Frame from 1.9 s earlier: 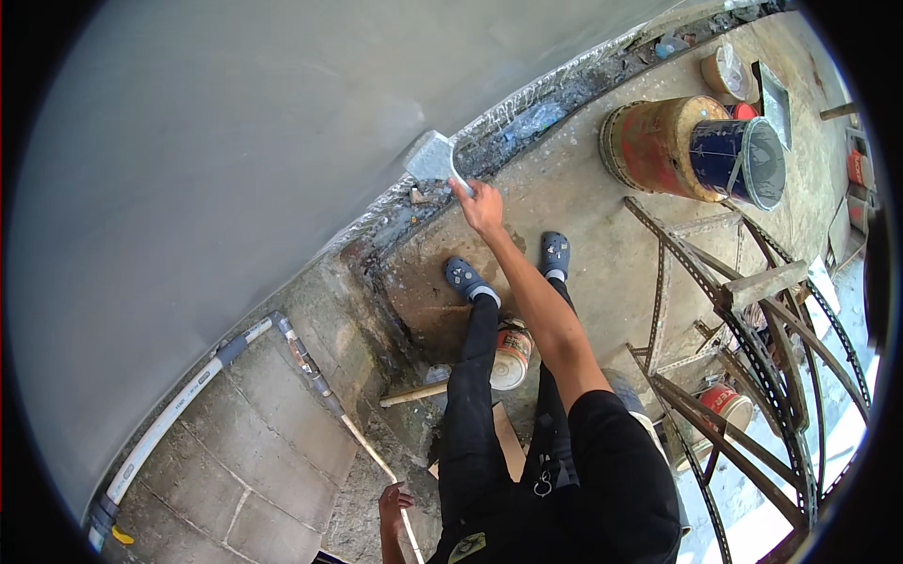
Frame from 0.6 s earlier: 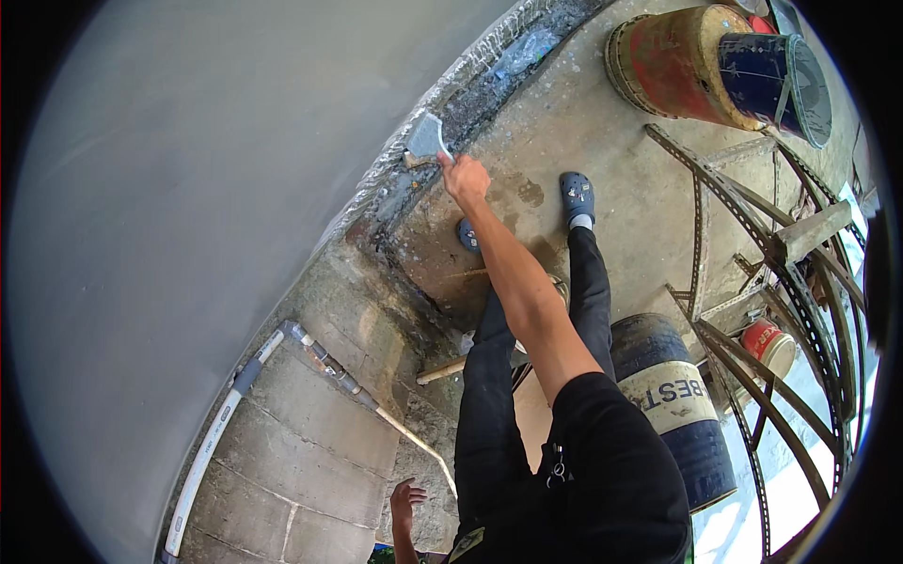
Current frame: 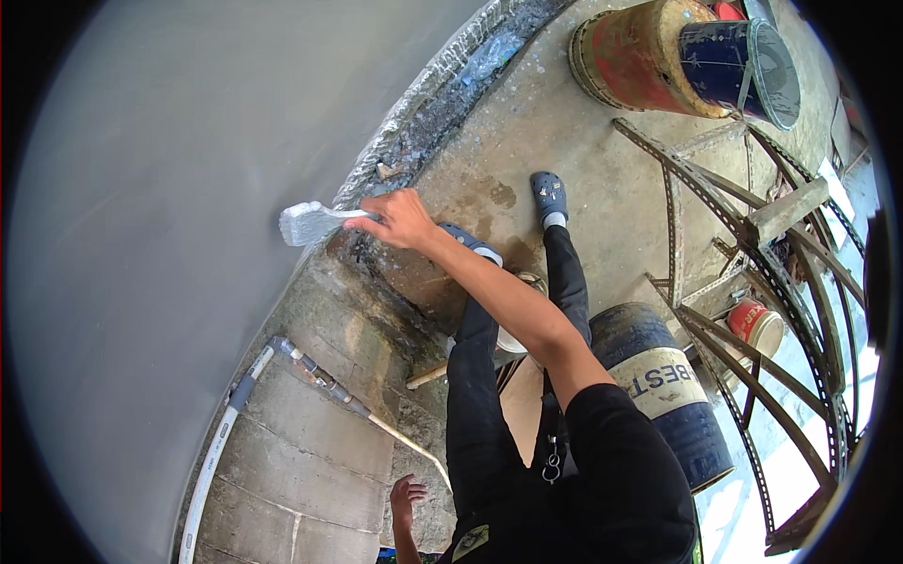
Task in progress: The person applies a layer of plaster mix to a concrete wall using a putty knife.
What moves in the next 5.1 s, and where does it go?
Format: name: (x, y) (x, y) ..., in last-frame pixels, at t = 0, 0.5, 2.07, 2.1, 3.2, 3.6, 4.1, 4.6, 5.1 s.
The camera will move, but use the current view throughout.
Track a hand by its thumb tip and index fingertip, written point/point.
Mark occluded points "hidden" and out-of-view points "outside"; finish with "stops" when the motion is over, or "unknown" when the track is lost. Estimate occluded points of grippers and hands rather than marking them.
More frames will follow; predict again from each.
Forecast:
wide paint-covered brush: (317, 223) (392, 119) (403, 102) (398, 107) (393, 69) (453, 40) (489, 25) (451, 96) outside
left hand: (405, 484)/(414, 479) (401, 488)/(410, 483) (437, 503)/(446, 498) (439, 503)/(447, 498) (437, 494)/(445, 488) (461, 503)/(463, 494) (469, 493)/(473, 488) (468, 484)/(484, 481) (473, 483)/(482, 477)
right hand: (356, 216)/(377, 212) (404, 138)/(415, 155) (413, 119)/(425, 136) (408, 128)/(421, 144) (430, 85)/(441, 82) (465, 59)/(480, 71) (499, 42)/(511, 51) (480, 87)/(499, 91) (508, 25)/(516, 44)

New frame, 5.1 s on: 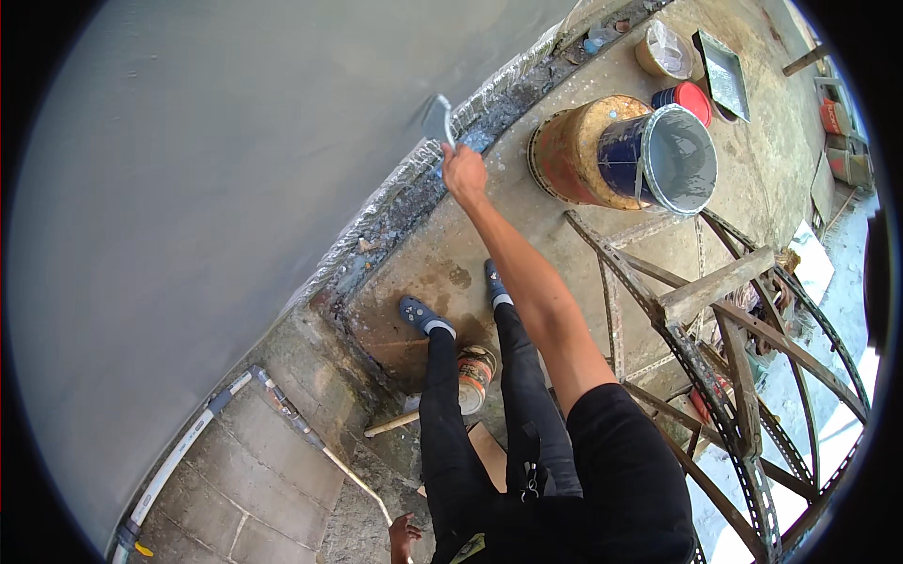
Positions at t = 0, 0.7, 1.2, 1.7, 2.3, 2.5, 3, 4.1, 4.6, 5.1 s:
wide paint-covered brush: (440, 123) (536, 261) (705, 259) (684, 172) (647, 146) (648, 151) (637, 160) (699, 183) (703, 178) (701, 176)
left hand: (403, 518)/(413, 515) (321, 451)/(350, 449) (362, 435)/(374, 430) (436, 459)/(433, 442) (467, 498)/(468, 488) (492, 511)/(491, 501) (513, 514)/(509, 502) (483, 437)/(488, 427) (479, 420)/(485, 412) (485, 421)/(489, 411)
right hand: (443, 148)/(452, 162) (528, 293)/(521, 304) (686, 283)/(660, 287) (691, 196)/(694, 198) (668, 149)/(665, 148) (665, 144)/(665, 144) (653, 150)/(658, 149) (690, 211)/(691, 217) stops

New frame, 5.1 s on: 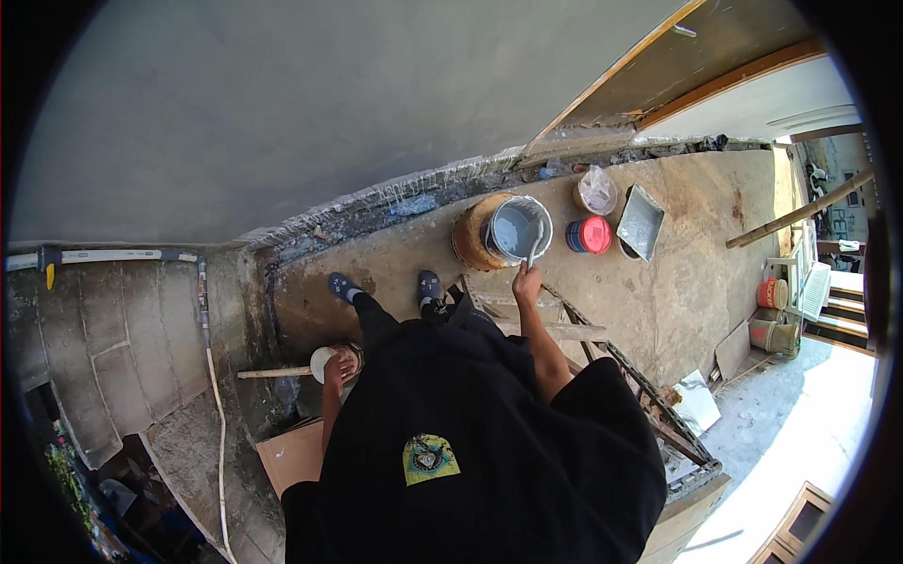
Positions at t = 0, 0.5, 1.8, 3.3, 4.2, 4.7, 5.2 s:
wide paint-covered brush: (538, 244) (537, 245) (531, 245) (419, 193) (422, 170) (419, 158) (437, 161)
left hand: (339, 353)/(345, 354) (340, 350)/(345, 350) (333, 341)/(338, 341) (263, 310)/(270, 311) (245, 350)/(247, 360) (248, 333)/(251, 343) (252, 321)/(256, 331)
right hand: (524, 261)/(527, 268) (524, 260)/(527, 268) (519, 265)/(521, 275) (422, 209)/(426, 217) (423, 180)/(424, 186) (420, 170)/(421, 179) (437, 171)/(436, 179)

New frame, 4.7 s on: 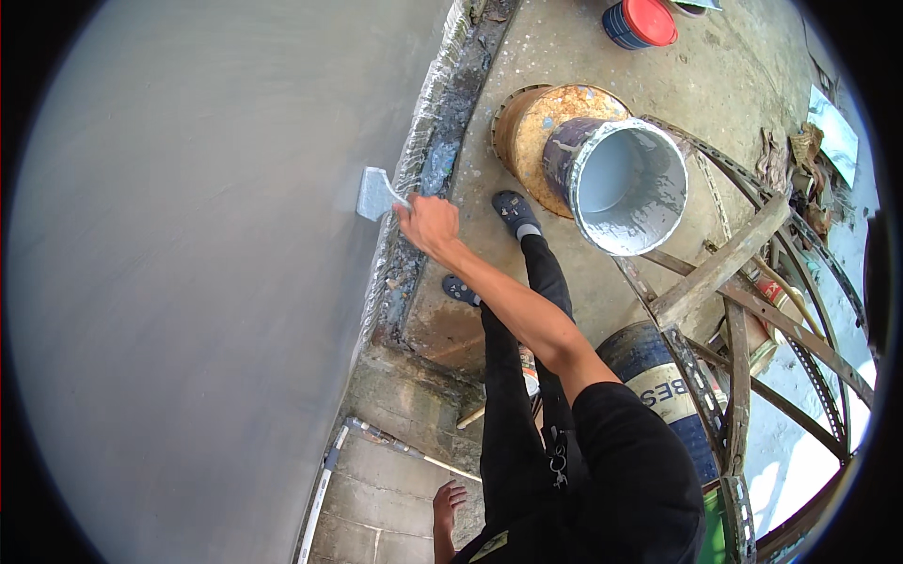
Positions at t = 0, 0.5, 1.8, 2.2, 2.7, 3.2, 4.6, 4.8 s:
wide paint-covered brush: (380, 196) (402, 156) (406, 124) (386, 135) (410, 119) (395, 115) (427, 67) (407, 87)
left hand: (447, 488)/(455, 482) (442, 486)/(450, 479) (446, 484)/(454, 480) (431, 478)/(440, 472) (438, 478)/(447, 472) (426, 477)/(435, 471) (436, 481)/(446, 476) (431, 473)/(440, 468)
right hand: (400, 209)/(415, 210) (417, 172)/(428, 172) (423, 139)/(436, 143) (410, 145)/(420, 142) (426, 134)/(443, 138) (418, 124)/(434, 123) (439, 80)/(458, 85) (435, 101)/(450, 106)

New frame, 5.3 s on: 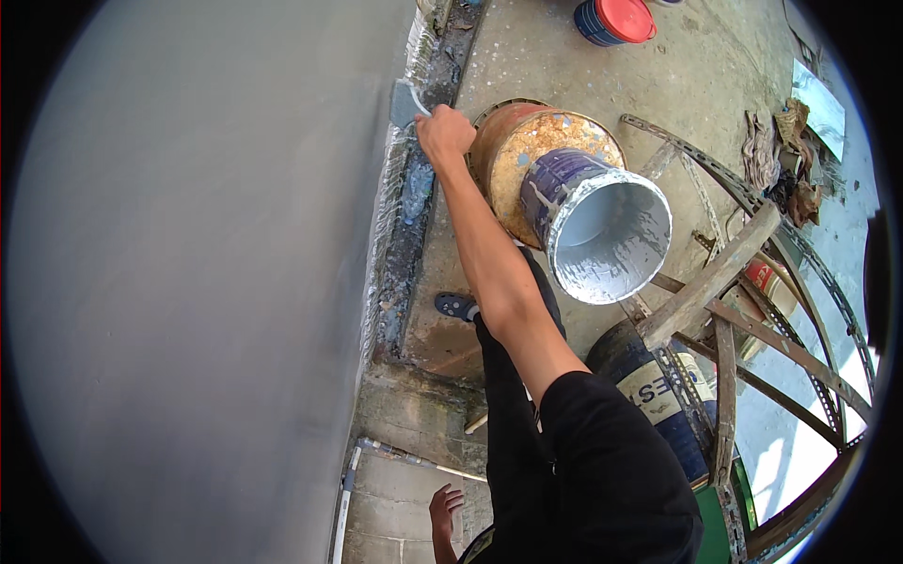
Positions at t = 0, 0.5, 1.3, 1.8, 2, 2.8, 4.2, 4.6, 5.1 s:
wide paint-covered brush: (408, 104) (403, 101) (389, 107) (388, 93) (374, 118) (392, 103) (368, 127) (413, 190) (516, 316)
left hand: (442, 493)/(450, 486) (446, 493)/(453, 485) (453, 496)/(461, 489) (452, 494)/(459, 486) (451, 497)/(458, 489) (453, 497)/(460, 490) (446, 500)/(452, 493) (450, 493)/(455, 485) (427, 465)/(429, 454)
right hand: (421, 117)/(437, 122) (418, 124)/(430, 131) (400, 145)/(403, 134) (402, 138)/(404, 121) (397, 159)/(398, 139) (407, 132)/(406, 129) (389, 140)/(403, 154) (422, 215)/(442, 213) (539, 342)/(535, 343)

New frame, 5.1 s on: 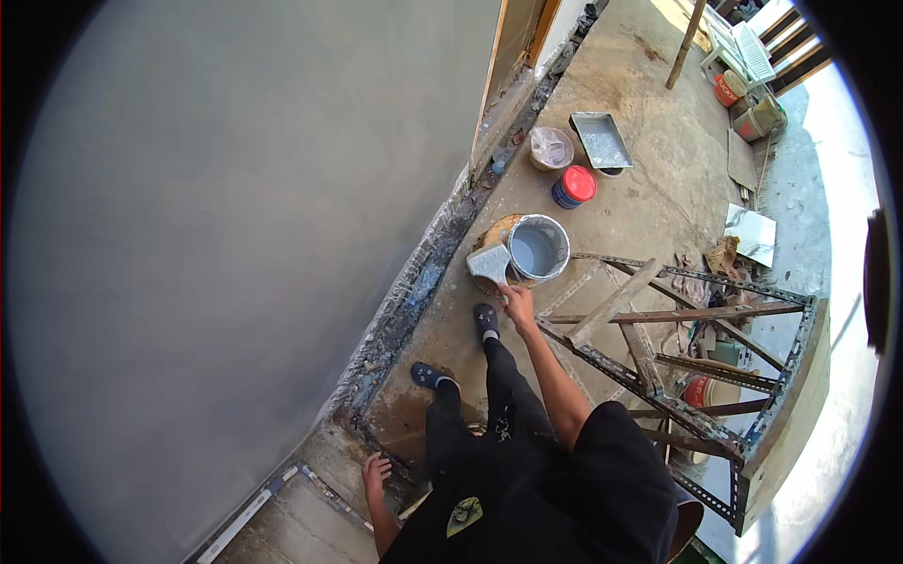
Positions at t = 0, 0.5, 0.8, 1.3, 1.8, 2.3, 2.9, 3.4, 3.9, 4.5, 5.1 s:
wide paint-covered brush: (491, 266) (552, 253) (536, 253) (534, 255) (536, 258) (544, 255) (548, 251) (546, 240) (542, 249) stops
left hand: (375, 460)/(378, 455) (450, 464)/(444, 456) (468, 479)/(466, 474) (502, 495)/(501, 491) (493, 484)/(494, 481) (476, 465)/(478, 459) (476, 464)/(478, 458) (487, 464)/(490, 458) stops
right hand: (501, 284)/(498, 294) (567, 257)/(567, 265) (548, 249)/(553, 252) (542, 247)/(547, 245) (551, 252)/(550, 256) (560, 265)/(561, 271) (564, 256)/(568, 259) (556, 246)/(564, 239) stops

